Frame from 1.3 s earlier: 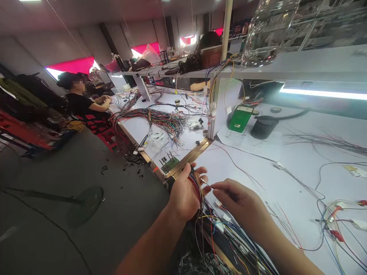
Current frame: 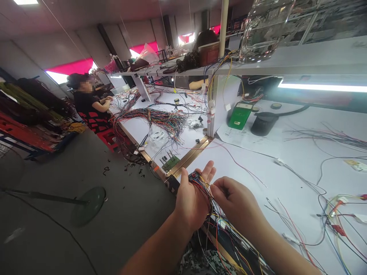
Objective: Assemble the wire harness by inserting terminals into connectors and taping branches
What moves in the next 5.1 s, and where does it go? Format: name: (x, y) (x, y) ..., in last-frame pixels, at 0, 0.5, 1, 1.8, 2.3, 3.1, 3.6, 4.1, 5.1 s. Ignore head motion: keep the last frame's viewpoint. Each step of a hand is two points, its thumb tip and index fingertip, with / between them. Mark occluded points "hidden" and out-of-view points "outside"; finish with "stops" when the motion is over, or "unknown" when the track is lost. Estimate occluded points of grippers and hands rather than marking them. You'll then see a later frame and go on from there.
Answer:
multicolored wire harness with black connector: (213, 218) (218, 220) (217, 222) (221, 233) (236, 235) (287, 241) (293, 227) (302, 219) (293, 216)
left hand: (187, 168)/(202, 172) (189, 171)/(205, 175) (196, 178)/(205, 180) (200, 177)/(212, 183) unknown
right hand: (213, 188)/(216, 195) (213, 184)/(216, 195) (214, 188)/(225, 201) (216, 188)/(221, 204) (220, 180)/(219, 181) (276, 152)/(237, 168) (263, 129)/(251, 146) (328, 93)/(286, 83) outside

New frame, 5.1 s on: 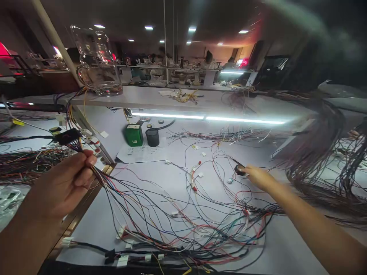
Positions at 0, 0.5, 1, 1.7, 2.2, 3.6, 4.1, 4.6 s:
multicolored wire harness with black connector: (155, 218) (140, 221) (124, 226) (119, 227) (101, 236) outside outside (81, 274)
black tape roll: (240, 170) (226, 179) (107, 170) (109, 155) (60, 180) outside outside (68, 183)
left hand: (85, 155)/(89, 155) (98, 161)/(103, 162) (110, 167)/(117, 158) (95, 170)/(109, 167) (62, 195)/(62, 163) outside outside/(1, 200) outside/(1, 184)
right hand: (247, 176)/(239, 173) (222, 177)/(220, 176) (110, 180)/(108, 175) (107, 160)/(103, 158) (63, 177)/(63, 178) outside (28, 212)/(38, 182) (56, 197)/(66, 187)

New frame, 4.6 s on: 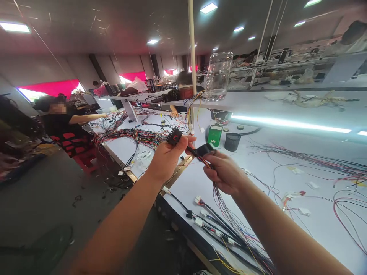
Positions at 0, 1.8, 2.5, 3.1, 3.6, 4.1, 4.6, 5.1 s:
multicolored wire harness with black connector: (222, 205) (240, 214) (235, 212) (242, 217) (237, 214) (239, 215) (239, 217) (235, 222)
black tape roll: (205, 150) (202, 163) (219, 161) (206, 178) (213, 181) (229, 176) (215, 183) (224, 182)
left hand: (185, 138)/(194, 139) (197, 141)/(202, 145) (198, 146)/(207, 148) (208, 152)/(212, 155) (210, 152)/(216, 158) (200, 147)/(209, 151) (213, 166)/(220, 172) unknown
right hand: (201, 155)/(201, 153) (208, 169)/(203, 174) (216, 160)/(214, 163) (214, 180)/(210, 165) (215, 182)/(213, 177) (222, 177)/(218, 169) (215, 186)/(213, 185) (224, 183)/(219, 173)

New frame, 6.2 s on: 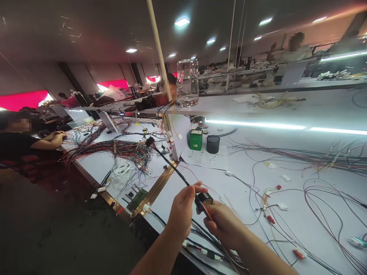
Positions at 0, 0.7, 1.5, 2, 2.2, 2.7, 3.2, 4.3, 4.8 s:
multicolored wire harness with black connector: (218, 241) (211, 218) (209, 214) (215, 215) (209, 226) (209, 220) (216, 230) (208, 223) (214, 230)
black tape roll: (203, 201) (191, 210) (198, 222) (216, 200) (215, 206) (200, 227) (210, 221) (214, 235) hidden
left hand: (192, 188)/(203, 192) (190, 184)/(196, 186) (192, 185)/(198, 188) (184, 180)/(193, 184) (198, 196)/(204, 196) (201, 202)/(206, 201) (194, 201)/(203, 203) (194, 212)/(206, 216) unknown
right hand: (198, 206)/(200, 206) (207, 229)/(201, 210) (212, 211)/(209, 197) (212, 197)/(209, 198) (213, 198)/(211, 201) (207, 226)/(202, 208) (208, 228)/(210, 230) (214, 236)/(211, 229) unknown

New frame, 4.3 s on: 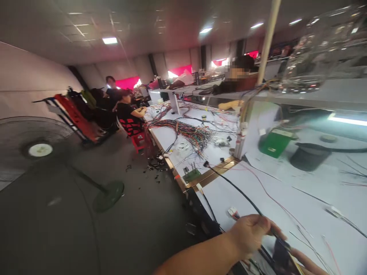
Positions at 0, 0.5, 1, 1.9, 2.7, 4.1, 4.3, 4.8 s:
multicolored wire harness with black connector: (281, 241) (291, 253) (304, 269) outside outside outside outside outside
black tape roll: (282, 256) hidden hidden (295, 264) outside outside outside outside

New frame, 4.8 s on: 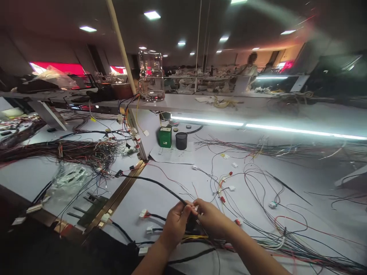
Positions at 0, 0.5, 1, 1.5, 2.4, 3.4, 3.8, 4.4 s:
multicolored wire harness with black connector: (204, 238) (198, 236) (203, 238) (200, 239) (202, 237) (204, 238) (203, 237) (211, 251)
black tape roll: (192, 222) (191, 225) (207, 217) (198, 222) (213, 224) (213, 232) (215, 236) (213, 227)
left hand: (190, 206)/(195, 212) (197, 208)/(197, 207) (192, 210)/(195, 213) (200, 208)/(203, 203) (202, 222)/(206, 227) (213, 221)/(212, 226) (208, 220)/(210, 223) (212, 239)/(207, 236)
right hand: (194, 215)/(191, 213) (202, 227)/(199, 220) (209, 223)/(203, 213) (207, 229)/(204, 213) (218, 232)/(209, 222) (210, 235)/(208, 218) (223, 245)/(212, 233) (226, 239)/(212, 224)

